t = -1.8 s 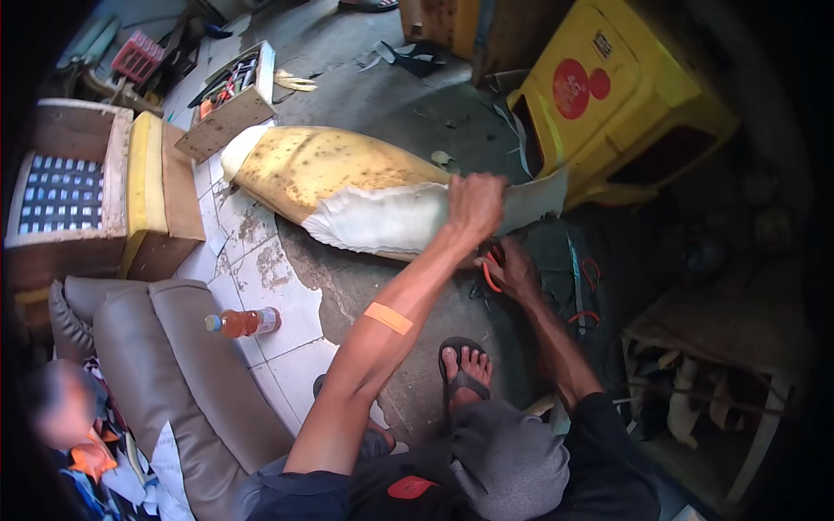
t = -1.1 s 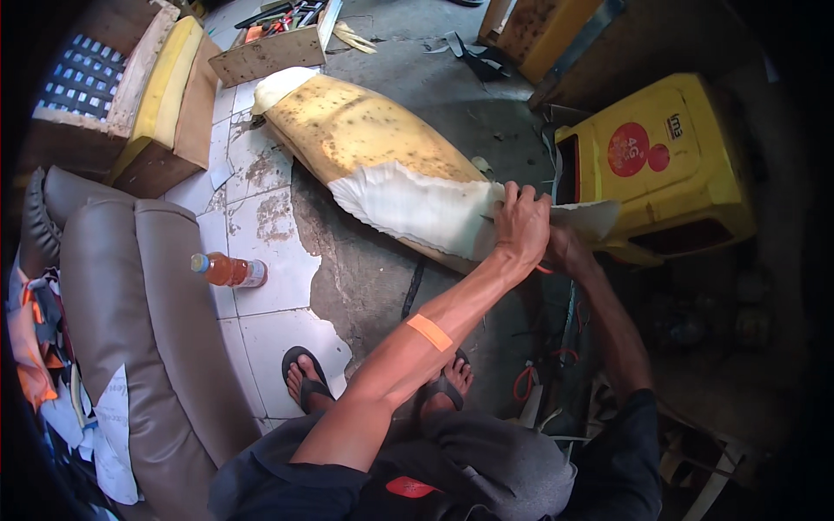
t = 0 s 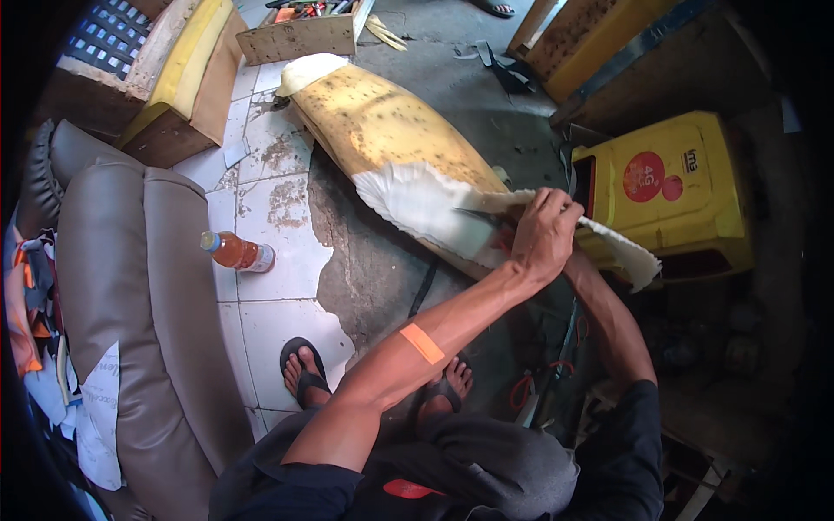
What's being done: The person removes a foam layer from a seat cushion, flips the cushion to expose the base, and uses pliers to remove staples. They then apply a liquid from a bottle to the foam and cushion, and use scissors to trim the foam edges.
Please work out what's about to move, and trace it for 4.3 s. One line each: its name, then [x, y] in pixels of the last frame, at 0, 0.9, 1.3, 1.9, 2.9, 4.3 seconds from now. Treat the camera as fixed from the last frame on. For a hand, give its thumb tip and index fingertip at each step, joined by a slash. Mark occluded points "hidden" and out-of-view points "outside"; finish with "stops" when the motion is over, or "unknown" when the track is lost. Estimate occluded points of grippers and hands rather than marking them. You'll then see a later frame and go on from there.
motorcycle seat with yellow foam and black base: [397, 154] [397, 154] [397, 154] [397, 154] [404, 159] [389, 183]
white foam sheet piece: [554, 208] [553, 202] [549, 194] [567, 201] [465, 352] [465, 352]
orange-handled scissors: [495, 224] [456, 215] [450, 210] [417, 198] [571, 364] [571, 364]
left hand: [567, 221]/[579, 209] [575, 222]/[584, 212] [582, 220]/[590, 211] [598, 242]/[611, 231] [447, 186]/[444, 156] [397, 241]/[393, 250]
right hand: [502, 229]/[506, 211] [454, 220]/[466, 208] [459, 189]/[452, 183] [422, 198]/[427, 182] [464, 190]/[481, 165] [486, 239]/[500, 221]

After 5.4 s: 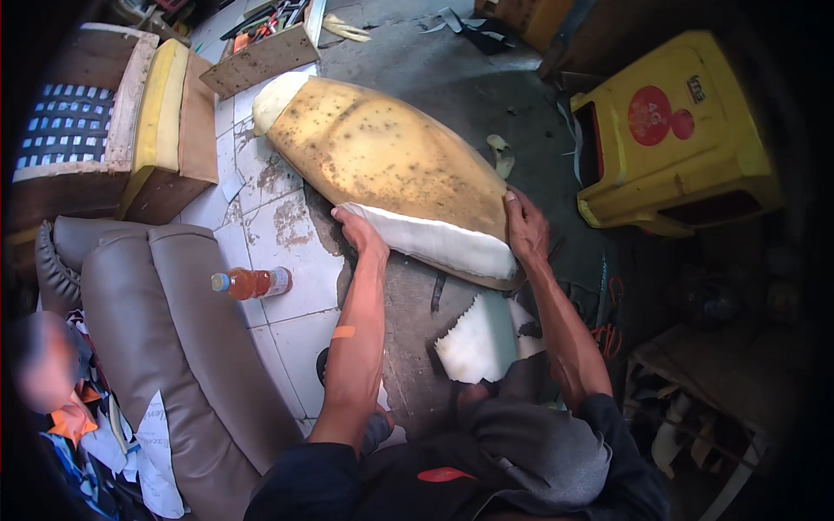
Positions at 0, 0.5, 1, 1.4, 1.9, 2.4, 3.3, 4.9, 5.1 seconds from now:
motorcycle seat with yellow foam and black base: [394, 172] [401, 174] [400, 168] [408, 174] [421, 177] [431, 180] [491, 172] [477, 175] [478, 175]
red-handled pliers: [555, 249] [555, 249] [555, 249] [555, 249] [555, 249] hidden hidden [554, 271] [551, 269]
left hand: [335, 208]/[356, 207] [468, 259]/[435, 246] [476, 256]/[441, 235] [418, 241]/[421, 233] [423, 234]/[428, 230] [430, 238]/[390, 194] [554, 165]/[573, 141] [566, 226]/[561, 186] [567, 226]/[562, 186]
right hand: [509, 196]/[512, 189] [477, 267]/[519, 212] [483, 262]/[526, 205] [525, 271]/[543, 255] [542, 258]/[528, 253] [567, 256]/[551, 251] [541, 297]/[548, 268] [553, 288]/[529, 284] [550, 281]/[527, 278]

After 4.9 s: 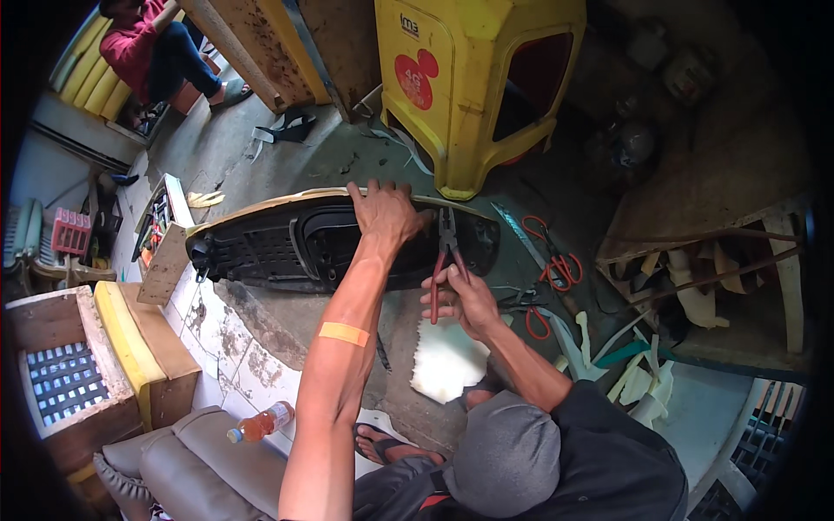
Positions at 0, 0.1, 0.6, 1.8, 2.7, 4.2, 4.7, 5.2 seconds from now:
motorcycle seat with yellow foam and black base: [341, 241] [341, 240] [343, 239] [347, 246] [347, 251] [362, 246] [376, 246] [370, 249]
red-handled pliers: [447, 258] [447, 257] [444, 259] [509, 279] [460, 291] [485, 313] [524, 302] [520, 274]
left hand: [428, 217]/[402, 193] [429, 217]/[403, 192] [430, 215]/[405, 194] [449, 241]/[416, 203] [441, 237]/[409, 210] [444, 235]/[416, 198] [459, 257]/[469, 229] [451, 262]/[466, 242]
right hand: [452, 271]/[436, 283] [449, 267]/[435, 280] [447, 263]/[434, 272] [492, 303]/[492, 286] [469, 295]/[447, 278] [485, 325]/[474, 317] [529, 325]/[521, 322] [530, 292]/[527, 287]

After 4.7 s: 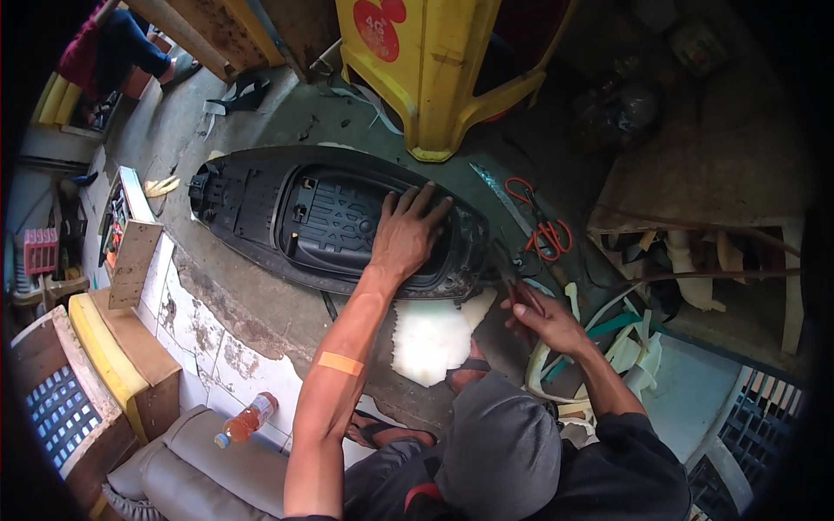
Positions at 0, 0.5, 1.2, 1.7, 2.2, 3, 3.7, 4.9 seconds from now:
motorcycle seat with yellow foam and black base: [339, 221] [333, 224] [330, 223] [326, 221] [327, 224] [329, 251] [325, 260] [319, 258]
red-handled pliers: [512, 284] [519, 258] [510, 236] [492, 261] [521, 255] [504, 342] stops
left hand: [434, 226]/[445, 194] [426, 233]/[442, 209] [433, 230]/[441, 216] [435, 228]/[441, 217] [434, 238]/[440, 227] [428, 268]/[430, 257] [422, 298]/[428, 283] [415, 292]/[423, 283]
right hand: [516, 305]/[507, 297] [517, 268]/[513, 260] [501, 242]/[497, 238] [471, 253]/[474, 249] [518, 256]/[504, 270] [546, 294]/[546, 285] [525, 166]/[525, 154] [541, 251]/[528, 247]

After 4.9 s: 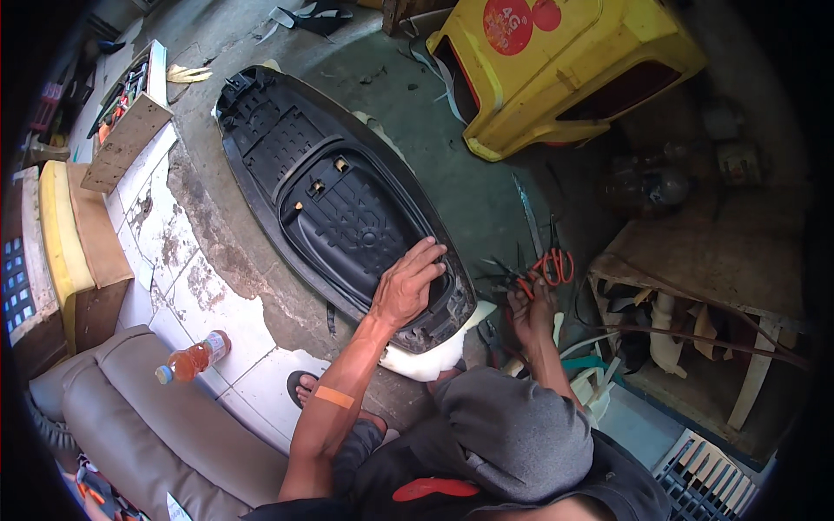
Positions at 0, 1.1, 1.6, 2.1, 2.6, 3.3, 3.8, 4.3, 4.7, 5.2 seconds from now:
red-handled pliers: [495, 343] [495, 314] [475, 313] [478, 295] [523, 277] [479, 289] [488, 298] [485, 289] [484, 282] [490, 291]
right hand: [544, 275]/[532, 268] [502, 331]/[504, 344] [486, 311]/[479, 336] [478, 310]/[489, 322] [507, 295]/[506, 302] [483, 306]/[488, 325] [490, 304]/[489, 319] [491, 289]/[494, 312] [490, 282]/[503, 307] [495, 300]/[505, 319]

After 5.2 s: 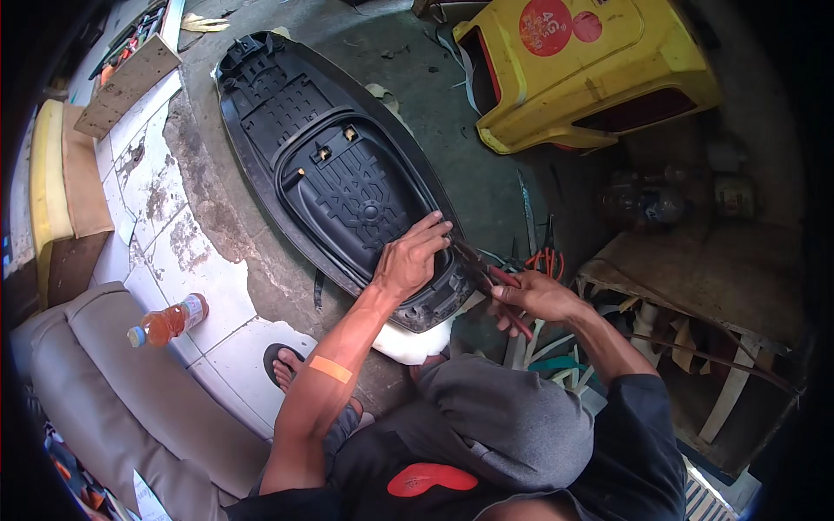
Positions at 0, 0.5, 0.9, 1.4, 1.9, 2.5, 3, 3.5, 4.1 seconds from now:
motorcycle seat with yellow foam and black base: [345, 180] [349, 171] [351, 162] [351, 159] [345, 173] [348, 170] [349, 161] [353, 146] [348, 172]
red-handled pliers: [490, 279] [492, 233] [474, 228] [457, 228] [497, 239] [489, 233] [471, 226] [480, 223] [489, 221]
left hand: [426, 246]/[443, 242] [437, 241]/[453, 234] [434, 248]/[460, 237] [445, 244]/[467, 235] [425, 252]/[450, 239] [428, 250]/[461, 241] [445, 245]/[465, 235] [456, 235]/[472, 214] [416, 246]/[457, 246]
right hand: [496, 288]/[501, 308] [519, 254]/[518, 237] [517, 258]/[512, 228] [485, 247]/[490, 228] [524, 254]/[541, 248] [519, 248]/[520, 223] [511, 249]/[508, 223] [480, 239]/[483, 222] [520, 225]/[532, 215]

